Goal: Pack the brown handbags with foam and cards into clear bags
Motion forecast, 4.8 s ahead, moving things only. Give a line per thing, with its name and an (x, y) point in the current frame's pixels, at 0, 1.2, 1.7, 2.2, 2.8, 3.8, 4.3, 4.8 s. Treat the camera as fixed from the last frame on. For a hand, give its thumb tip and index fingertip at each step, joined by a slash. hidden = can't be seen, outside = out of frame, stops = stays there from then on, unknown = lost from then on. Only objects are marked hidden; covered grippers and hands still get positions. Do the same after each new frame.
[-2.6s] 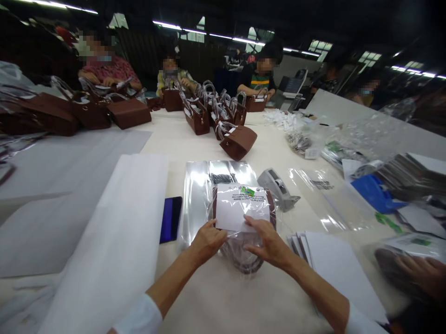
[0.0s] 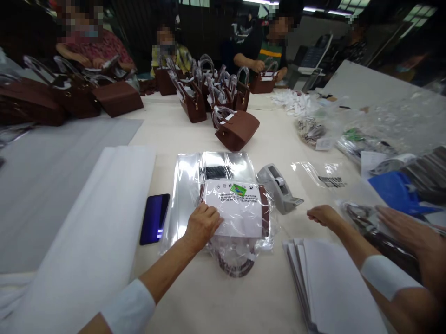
brown handbag in clear bag with card: (236, 218) (223, 222) (228, 222) (234, 216) (234, 215) (234, 261) outside outside
piece of clear tape: (306, 211) (222, 221) hidden hidden hidden hidden hidden hidden
left hand: (221, 220)/(217, 221) (218, 228)/(213, 222) (220, 227)/(214, 223) (222, 227)/(219, 221) (215, 265)/(223, 263) (157, 216)/(176, 205) outside/(150, 285) (150, 260)/(165, 245)
right hand: (307, 212)/(311, 219) (224, 228)/(227, 217) (233, 218)/(230, 202) (228, 248)/(226, 222) (257, 266)/(242, 260) (260, 197)/(268, 197) (260, 236)/(257, 256) unknown

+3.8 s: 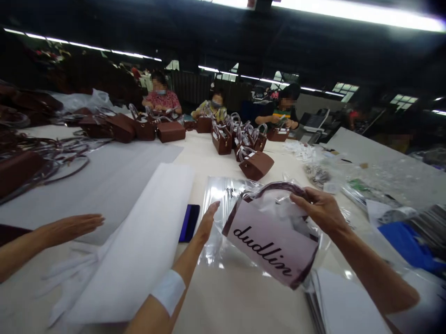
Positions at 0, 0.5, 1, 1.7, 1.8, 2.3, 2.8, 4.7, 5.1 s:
brown handbag in clear bag with card: (273, 237) (280, 295) (232, 284) (222, 270) (223, 273) (225, 285) (230, 284) (242, 272) (239, 291)
left hand: (213, 209)/(222, 207) (216, 283)/(217, 245) (218, 229)/(222, 226) (215, 243)/(225, 233) (210, 249)/(223, 238) (212, 235)/(213, 233) (222, 243)/(223, 236) (229, 260)/(238, 254) (234, 263)/(240, 256)
right hand: (291, 195)/(294, 200) (284, 238)/(282, 255) unknown

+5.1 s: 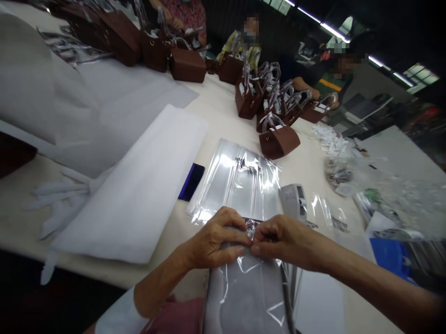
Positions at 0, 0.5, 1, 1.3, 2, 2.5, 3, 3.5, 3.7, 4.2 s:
brown handbag in clear bag with card: (245, 288) (246, 283) (250, 282) (253, 276) (238, 270) (253, 245) (247, 242) (239, 248) stops
left hand: (244, 252)/(253, 246) (237, 268)/(246, 251) (245, 263)/(255, 253) (242, 256)/(251, 248) (220, 218)/(228, 219) (241, 219)/(246, 205) (247, 271)/(255, 277) (245, 269)/(242, 255) (240, 281)/(233, 282) (229, 272)/(231, 281)
right hand: (256, 252)/(262, 260) (260, 245)/(254, 240) (263, 247)/(262, 245) (282, 242)/(285, 243) (302, 291)/(289, 250) (281, 251)/(284, 233) (265, 305)/(265, 268) (251, 275)/(253, 276) (262, 285)/(272, 284) (247, 259)/(251, 275)

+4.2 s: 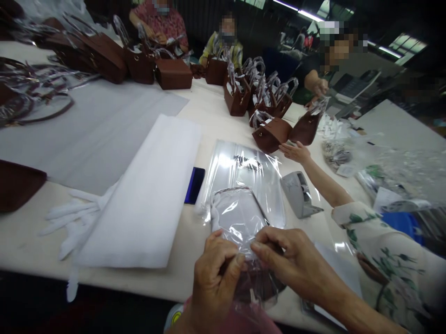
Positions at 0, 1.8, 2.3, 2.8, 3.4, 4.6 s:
brown handbag in clear bag with card: (242, 239) hidden hidden (240, 241) (234, 251) (242, 238)

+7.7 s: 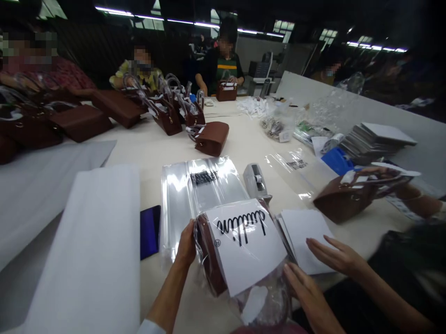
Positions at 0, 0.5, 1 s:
brown handbag in clear bag with card: (242, 252) (261, 239) (319, 219)
right hand: (286, 268)/(279, 264) (259, 173)/(262, 186) (281, 169)/(287, 174)

